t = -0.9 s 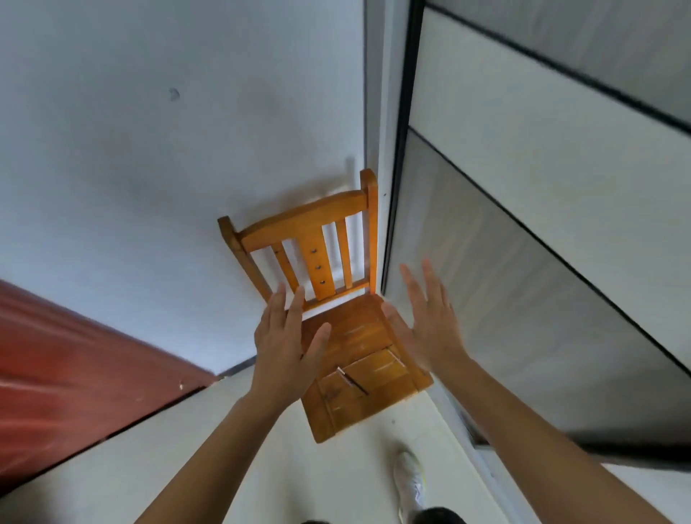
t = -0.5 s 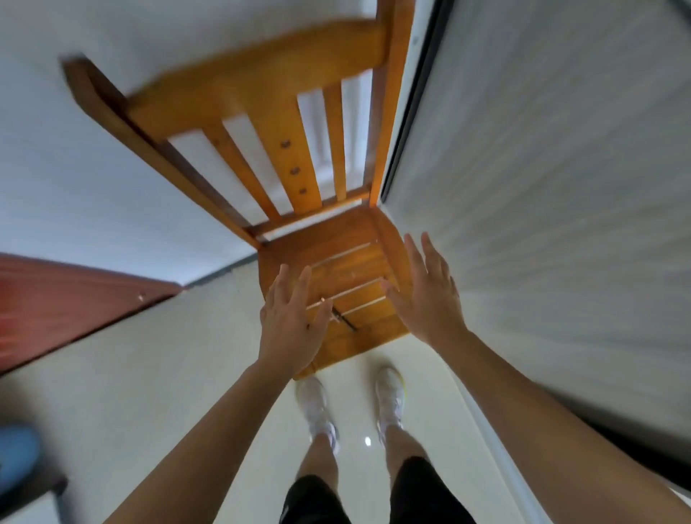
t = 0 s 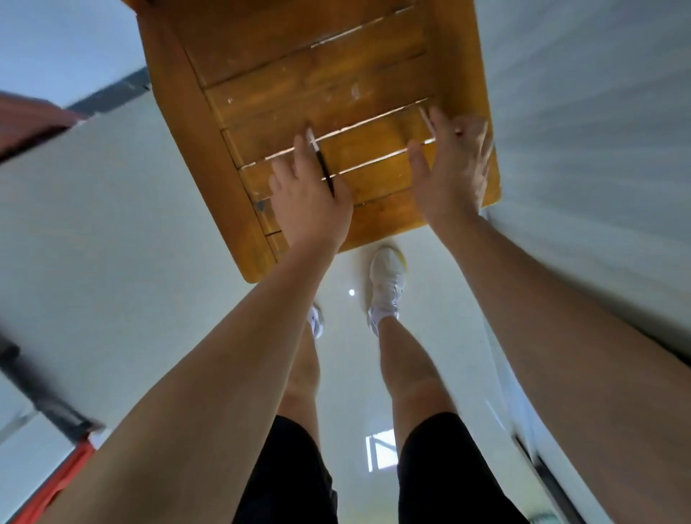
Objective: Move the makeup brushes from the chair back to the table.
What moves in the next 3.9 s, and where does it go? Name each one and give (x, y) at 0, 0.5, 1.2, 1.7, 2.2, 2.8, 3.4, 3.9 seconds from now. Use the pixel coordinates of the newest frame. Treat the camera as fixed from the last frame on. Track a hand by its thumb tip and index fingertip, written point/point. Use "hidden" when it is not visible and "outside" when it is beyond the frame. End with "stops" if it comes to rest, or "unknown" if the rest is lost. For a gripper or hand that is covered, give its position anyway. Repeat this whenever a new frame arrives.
black and pinkish makeup brush pair: (322, 164) (309, 163) (275, 176) (310, 183) (301, 173) hidden hidden outside
slim pinkish-tan makeup brush: (428, 122) (406, 155) (389, 169) (393, 193) (402, 187) hidden hidden outside
left hand: (339, 167)/(300, 135) (307, 181)/(296, 157) (276, 184)/(278, 175) (309, 184)/(308, 169) (307, 173)/(302, 167) unknown
right hand: (415, 142)/(433, 110) (407, 161)/(406, 145) (385, 182)/(384, 161) (391, 204)/(393, 187) (403, 201)/(402, 181) unknown

